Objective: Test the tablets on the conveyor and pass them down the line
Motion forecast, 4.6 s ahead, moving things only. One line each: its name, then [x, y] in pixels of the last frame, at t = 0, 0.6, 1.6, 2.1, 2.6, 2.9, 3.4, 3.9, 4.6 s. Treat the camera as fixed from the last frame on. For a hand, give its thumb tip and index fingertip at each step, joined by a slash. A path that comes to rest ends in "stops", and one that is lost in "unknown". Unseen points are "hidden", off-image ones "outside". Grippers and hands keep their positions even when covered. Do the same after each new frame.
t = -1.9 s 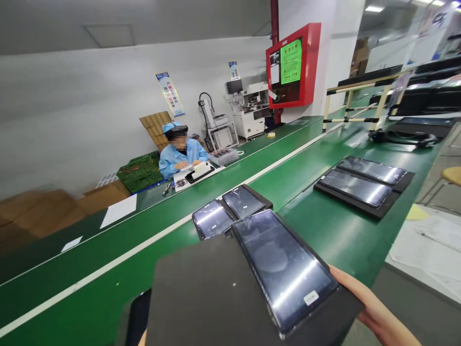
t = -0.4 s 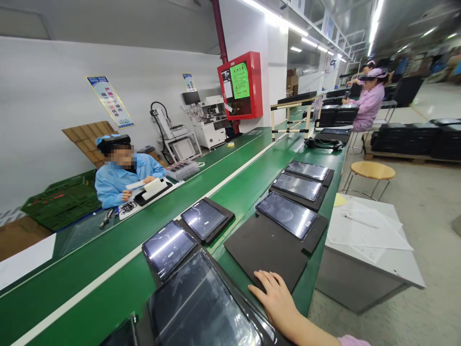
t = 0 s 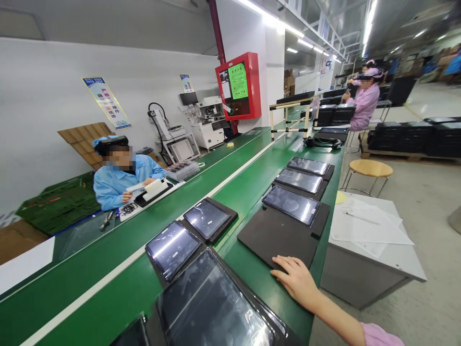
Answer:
black foam tray with one tablet: [285, 227] [281, 215] stops
black foam tray with two tablets: [187, 315] [187, 315] outside outside outside outside outside outside outside
right hand: [282, 275]/[271, 274] [259, 256]/[251, 246] [236, 289]/[234, 263] unknown

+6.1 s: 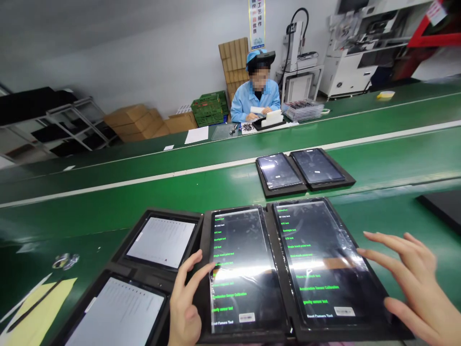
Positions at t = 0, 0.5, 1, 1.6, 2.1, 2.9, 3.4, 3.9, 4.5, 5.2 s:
black foam tray with two tablets: [278, 267] [278, 267] [278, 267] [278, 267] [278, 267] [278, 267] [278, 251] [269, 246] [275, 257] [275, 258]
left hand: [189, 322]/[212, 265] [204, 313]/[219, 259] [223, 259]/[227, 227] [264, 238]/[259, 199] [243, 221]/[244, 217] [263, 199]/[255, 211] [273, 206]/[270, 206] [252, 204]/[256, 197] [230, 235]/[240, 236] [269, 224]/[262, 230]
right hand: [375, 298]/[354, 252] [385, 285]/[355, 251] [320, 254]/[305, 229] [316, 212]/[304, 207] [336, 210]/[318, 206] [344, 207]/[327, 203] [319, 197]/[323, 209] [337, 182]/[317, 192] [351, 248]/[322, 237] [335, 225]/[331, 224]

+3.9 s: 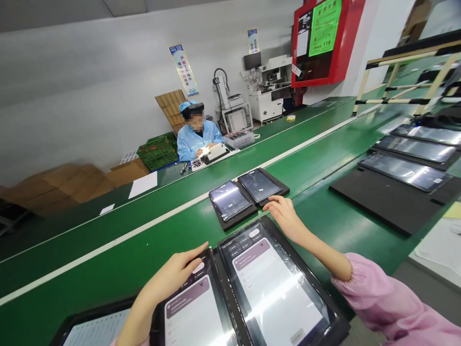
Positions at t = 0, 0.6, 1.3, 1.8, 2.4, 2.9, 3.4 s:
black foam tray with two tablets: [229, 300] [232, 315] [239, 312] [238, 314] [239, 321] [239, 321] [244, 314]
left hand: [204, 257]/[211, 244] [173, 317]/[196, 304] [221, 276]/[223, 281] [212, 266]/[222, 276] [213, 322]/[214, 257] [159, 320]/[171, 272] [224, 279]/[222, 262]
right hand: [266, 208]/[261, 218] [290, 270]/[274, 263] [282, 245]/[283, 243] [282, 244]/[278, 237] [296, 276]/[279, 277] [279, 342]/[255, 311] [278, 236]/[275, 226]

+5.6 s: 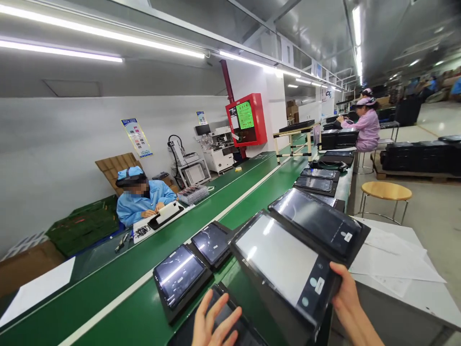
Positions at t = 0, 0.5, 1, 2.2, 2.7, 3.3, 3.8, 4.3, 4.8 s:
black foam tray with two tablets: hidden [319, 213] [276, 235] stops
black foam tray with two tablets: [212, 327] [212, 327] outside outside outside outside outside stops

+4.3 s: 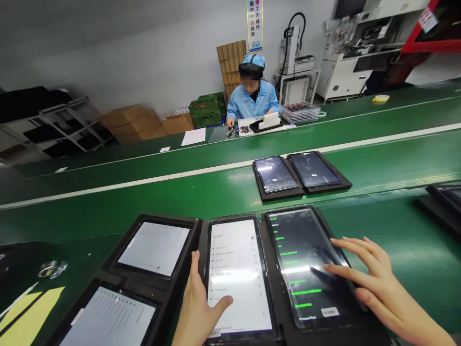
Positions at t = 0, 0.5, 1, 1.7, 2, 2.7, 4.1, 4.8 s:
black foam tray with two tablets: [269, 274] [269, 274] [269, 274] [269, 274] [269, 274] [269, 274] [265, 263] [263, 270]
left hand: [220, 286]/[193, 254] [205, 274]/[190, 253] [200, 291]/[205, 266] [212, 254]/[216, 237] [261, 245]/[261, 220] [240, 230]/[242, 227] [263, 215]/[267, 217] [235, 217]/[248, 203]
right hand: [352, 293]/[325, 270] [334, 298]/[321, 266] [323, 277]/[310, 253] [325, 251]/[316, 224] [308, 224]/[298, 209] [319, 221]/[307, 218] [325, 186]/[306, 203] [312, 210]/[299, 212]

